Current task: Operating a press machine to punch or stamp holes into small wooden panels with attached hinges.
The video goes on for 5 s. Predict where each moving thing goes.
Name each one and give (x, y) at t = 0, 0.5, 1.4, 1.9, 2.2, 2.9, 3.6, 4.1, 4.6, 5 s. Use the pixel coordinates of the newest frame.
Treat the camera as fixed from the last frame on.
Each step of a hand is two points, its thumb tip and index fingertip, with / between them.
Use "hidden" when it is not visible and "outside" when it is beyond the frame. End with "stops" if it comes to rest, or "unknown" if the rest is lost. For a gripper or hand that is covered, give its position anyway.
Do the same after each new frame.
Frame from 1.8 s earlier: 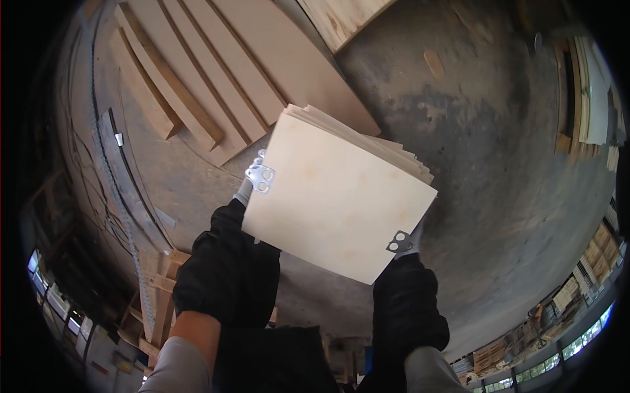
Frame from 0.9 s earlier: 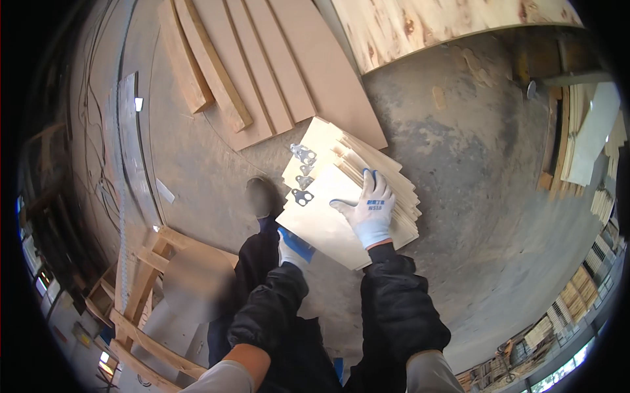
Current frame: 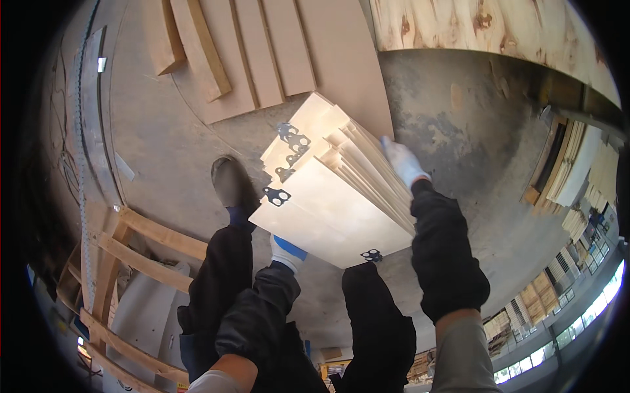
stack of hinged plywood panels: (335, 195) (330, 195) (325, 211) (322, 213) (326, 218) (322, 232) (315, 235) (301, 216) (302, 198) (333, 241)
left hand: (278, 220)/(296, 208) (275, 218)/(293, 207) (273, 217)/(290, 206) (268, 212)/(281, 205) (267, 211)/(282, 205) (267, 211)/(279, 211) (257, 201)/(272, 199) (251, 204)/(267, 199) (249, 200)/(266, 191) (225, 220)/(247, 220)
right hand: (386, 136)/(387, 142) (384, 149)/(384, 150) (386, 190)/(383, 187) (382, 196)/(373, 192) (376, 207)/(360, 203) (360, 228)/(345, 223) (362, 238)/(349, 233) (357, 191)/(358, 180) (364, 162)/(368, 152) (419, 297)/(423, 286)

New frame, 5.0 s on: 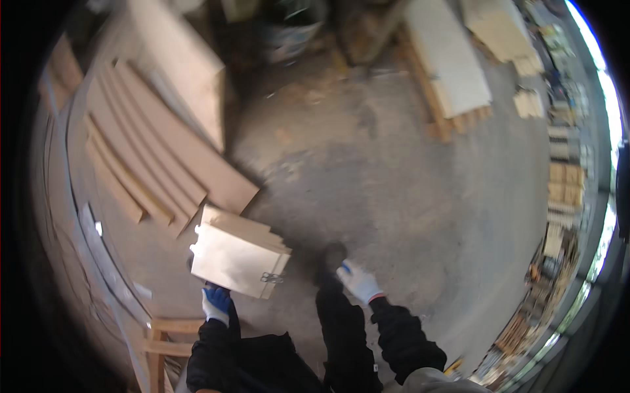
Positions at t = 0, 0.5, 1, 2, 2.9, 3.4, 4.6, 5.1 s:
left hand: (201, 288)/(215, 283) (240, 331)/(244, 330) (330, 300)/(317, 288) (509, 147)/(503, 148) (550, 122)/(547, 122) (538, 132)/(535, 132) (529, 109)/(523, 109) (530, 108)/(524, 108)
right hand: (340, 270)/(347, 263) (425, 321)/(416, 302) (563, 320)/(558, 313) (595, 191)/(594, 186) (528, 193)/(524, 197) (550, 160)/(548, 160) (530, 101)/(526, 100) (530, 102)/(526, 103)

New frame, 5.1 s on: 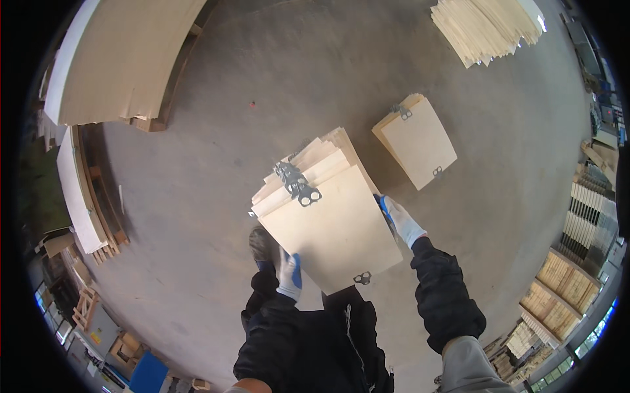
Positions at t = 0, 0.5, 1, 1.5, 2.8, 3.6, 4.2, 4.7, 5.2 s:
stack of hinged plywood panels: (330, 224) (317, 233) (300, 294) (170, 380) (97, 359) (79, 337) (75, 322) (77, 296) (80, 287)
left hand: (290, 254)/(290, 236) (262, 238)/(283, 230) (242, 290)/(258, 273) outside/(152, 348) (111, 385)/(108, 376) (87, 353)/(84, 346) (80, 333)/(78, 327) (78, 304)/(78, 299) (82, 293)/(84, 295)
right hand: (383, 200)/(376, 195) (372, 213)/(366, 205) (354, 290)/(341, 281) (153, 367)/(151, 353) (87, 345)/(87, 342) (69, 328)/(72, 328) (65, 313)/(68, 312) (69, 288)/(71, 287) (77, 289)/(73, 279)

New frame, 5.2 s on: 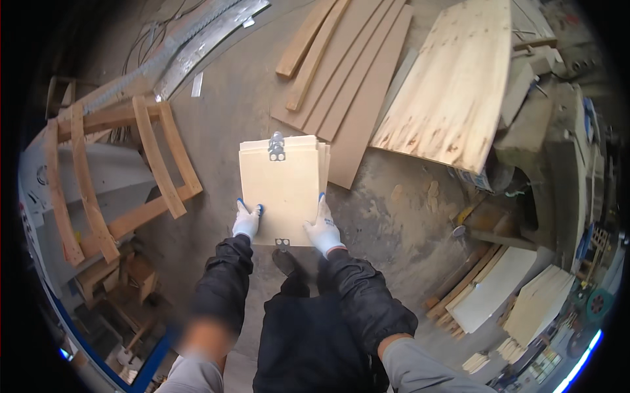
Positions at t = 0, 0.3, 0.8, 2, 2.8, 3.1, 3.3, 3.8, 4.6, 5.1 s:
stack of hinged plywood panels: (282, 194) (298, 196) stops
left hand: (265, 205)/(243, 196) (268, 229)/(260, 216) (240, 348)/(247, 341) (426, 379)/(429, 370) (419, 391)/(416, 392) (434, 389)/(432, 386) outside (469, 387)/(468, 388) (490, 386)/(489, 385) (473, 380)/(471, 377)
right hand: (311, 223)/(334, 198) (353, 272)/(372, 255) (270, 385)/(271, 382) outside outside outside outside outside (483, 392)/(481, 391) (485, 376)/(483, 374)

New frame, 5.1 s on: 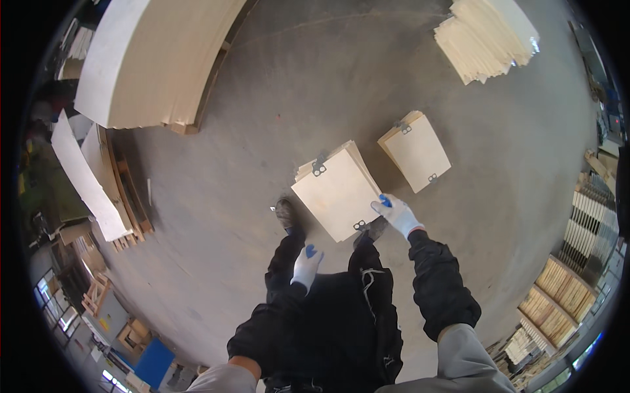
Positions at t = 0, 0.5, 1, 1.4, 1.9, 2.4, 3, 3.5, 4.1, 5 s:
stack of hinged plywood panels: (338, 193) (341, 194) (337, 197) (336, 205) (356, 309) outside outside (132, 384) (124, 369) (93, 333)
left hand: (321, 252)/(315, 246) (322, 212)/(316, 206) (309, 209)/(310, 205) (306, 210)/(308, 205) (265, 337)/(255, 256) outside/(135, 364) outside outside/(142, 389) (140, 386)/(138, 378) (100, 349)/(99, 343)
right hand: (373, 206)/(385, 197) (363, 191)/(377, 176) (364, 186)/(374, 183) (373, 197)/(369, 197) (453, 317)/(433, 291) outside/(334, 382) outside/(140, 386) (121, 376)/(116, 361) (110, 355)/(112, 348) (83, 318)/(87, 318)

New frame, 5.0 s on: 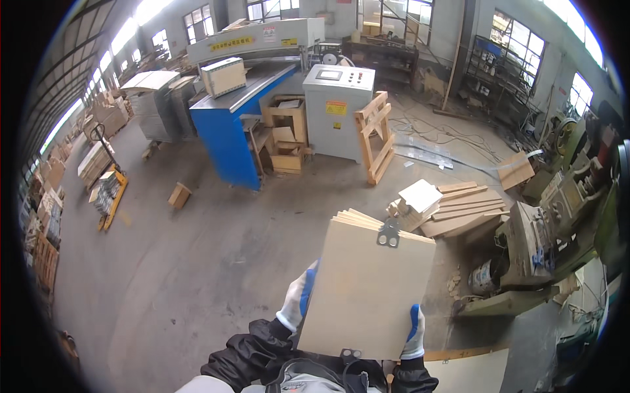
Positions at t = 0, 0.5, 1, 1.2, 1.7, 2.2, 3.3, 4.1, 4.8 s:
stack of hinged plywood panels: (366, 287) (391, 180) (412, 152) (419, 153) (429, 170) (434, 189) (432, 197) (430, 190) (430, 190)
left hand: (312, 273)/(325, 262) (351, 171)/(360, 173) (382, 148)/(387, 155) (390, 150)/(395, 158) (409, 170)/(409, 177) (417, 191)/(415, 191) (404, 190)/(396, 190) (386, 172)/(385, 174) (371, 222)/(370, 218)
right hand: (417, 308)/(402, 303) (424, 210)/(413, 209) (421, 184)/(414, 187) (424, 184)/(417, 187) unknown

